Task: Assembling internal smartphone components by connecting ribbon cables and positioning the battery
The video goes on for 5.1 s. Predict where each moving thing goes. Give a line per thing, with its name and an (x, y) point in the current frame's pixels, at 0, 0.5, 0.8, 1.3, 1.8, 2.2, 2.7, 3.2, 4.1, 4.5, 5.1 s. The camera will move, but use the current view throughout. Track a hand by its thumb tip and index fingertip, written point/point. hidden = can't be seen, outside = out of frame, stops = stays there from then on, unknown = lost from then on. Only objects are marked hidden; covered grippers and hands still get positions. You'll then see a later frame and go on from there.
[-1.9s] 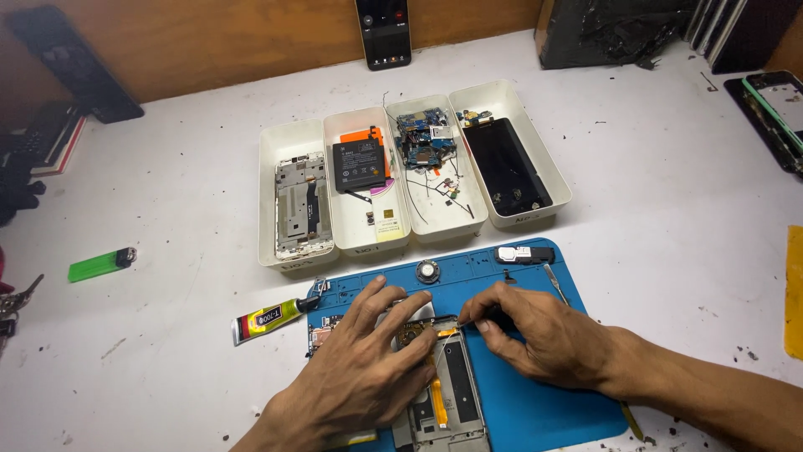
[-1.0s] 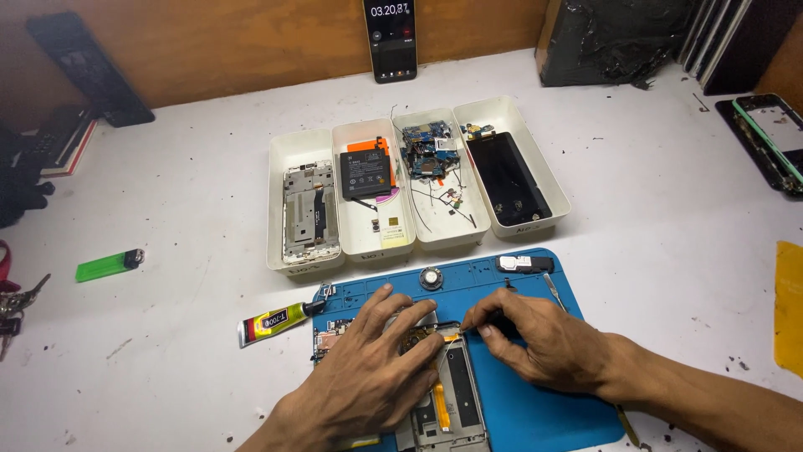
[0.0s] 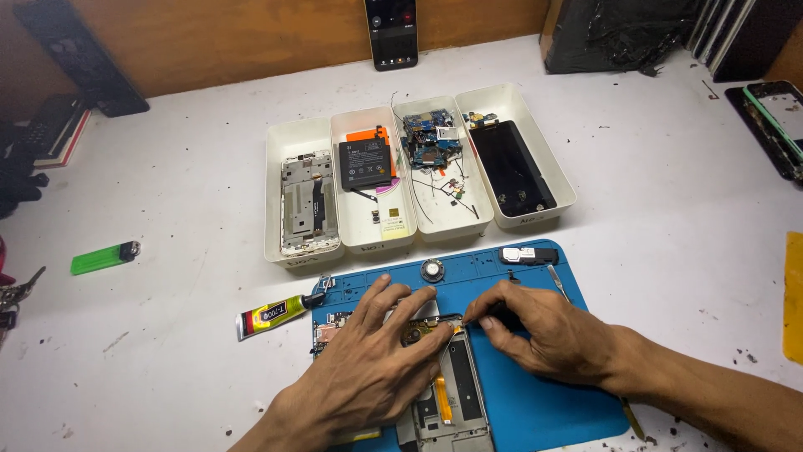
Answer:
orange ribbon cable with small circuit board: (439, 379) (440, 377) (440, 378) (440, 377) (434, 345) (436, 342) (437, 342) (437, 335) (448, 332) stops
left hand: (440, 365)/(454, 325) (441, 365)/(457, 327) (440, 368)/(458, 327) (443, 372)/(454, 327) (428, 347)/(434, 298) (428, 349)/(432, 295) (411, 336)/(427, 304) (422, 353)/(436, 339) (430, 352)/(443, 331) (430, 350)/(443, 329) (425, 346)/(444, 329)

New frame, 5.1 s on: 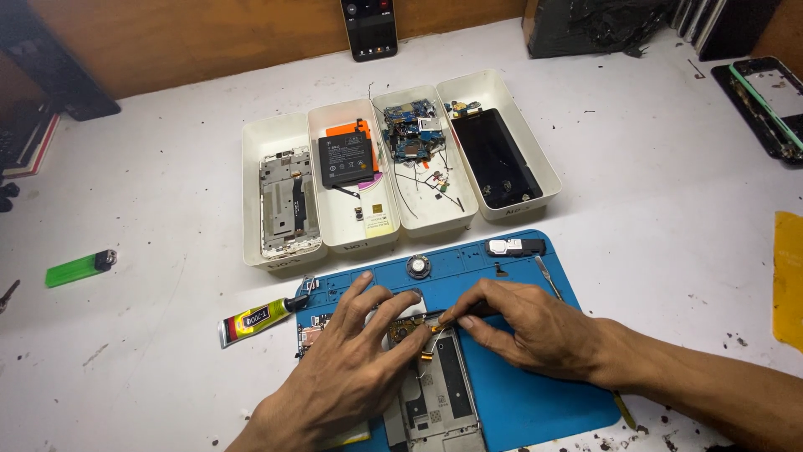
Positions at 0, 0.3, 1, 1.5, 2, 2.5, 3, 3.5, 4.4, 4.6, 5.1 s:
left hand: (411, 345)/(429, 326) (413, 347)/(435, 321) (409, 343)/(428, 327) (416, 347)/(426, 326) (419, 371)/(439, 348) stops

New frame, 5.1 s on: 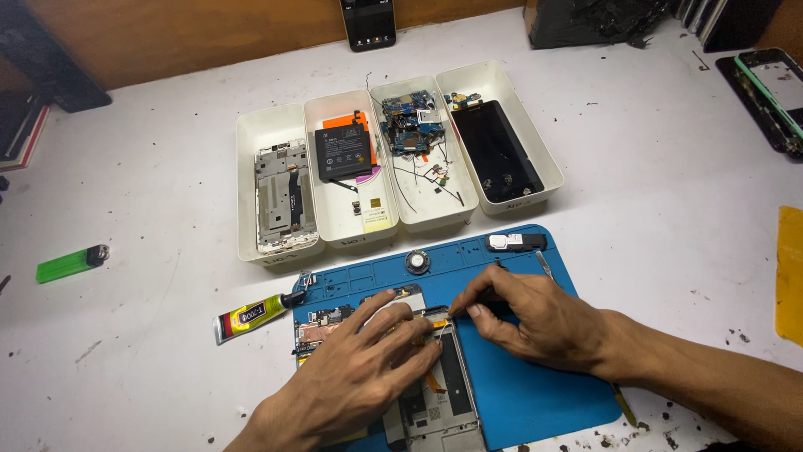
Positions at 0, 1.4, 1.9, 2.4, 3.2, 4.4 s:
orange ribbon cable with small circuit board: (438, 325) (430, 328) (429, 328) (430, 328) (420, 335) (419, 340)
small black-handled precision tool: (493, 300) (481, 309) (479, 312) (479, 309) (476, 311) (489, 309)
left hand: (419, 371)/(438, 344) (417, 360)/(436, 344) (417, 361)/(436, 343) (413, 366)/(437, 341) (401, 341)/(402, 327) (402, 341)/(405, 313)
right hand: (472, 316)/(459, 302) (463, 328)/(450, 315) (461, 332)/(448, 316) (461, 330)/(450, 314) (457, 331)/(445, 315) (469, 328)/(456, 313)

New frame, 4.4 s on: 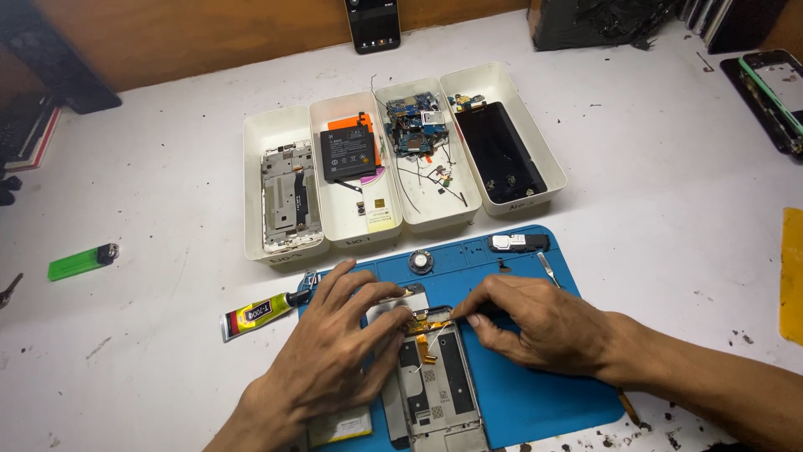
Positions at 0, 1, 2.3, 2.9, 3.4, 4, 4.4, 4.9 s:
orange ribbon cable with small circuit board: (423, 339) (422, 338) (433, 328) (437, 326) (440, 326) (428, 367) (422, 340) (423, 343)
left hand: (406, 339)/(409, 312) (406, 341)/(410, 321) (415, 360)/(438, 338) (418, 360)/(439, 340) (421, 361)/(438, 339) (415, 368)/(439, 340) (402, 329)/(429, 304) (409, 326)/(433, 307)
right hand: (472, 327)/(459, 312) (473, 326)/(461, 315) (474, 324)/(467, 317) (475, 322)/(468, 316) (461, 310)/(448, 303) stops

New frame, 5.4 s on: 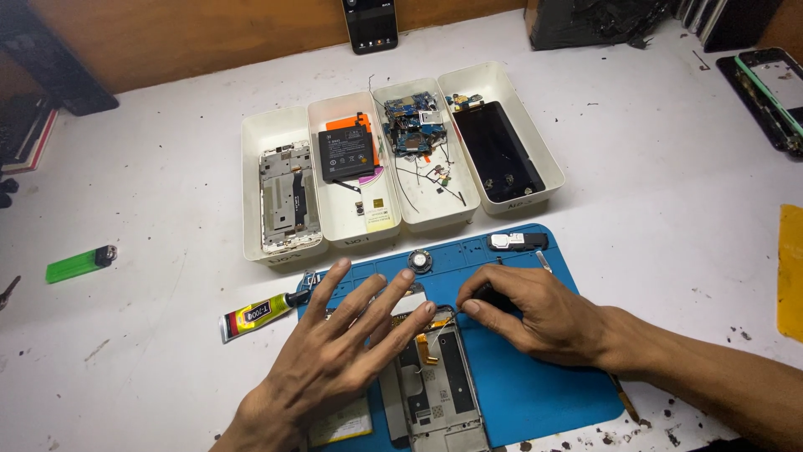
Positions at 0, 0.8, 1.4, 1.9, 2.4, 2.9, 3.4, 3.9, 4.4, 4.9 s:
orange ribbon cable with small circuit board: (422, 340) (429, 365) stops
left hand: (409, 326)/(430, 305) (412, 360)/(435, 344) (416, 361)/(435, 347) (415, 361)/(438, 345) (417, 366)/(437, 348) (419, 365)/(435, 345) (418, 361)/(435, 345) stops

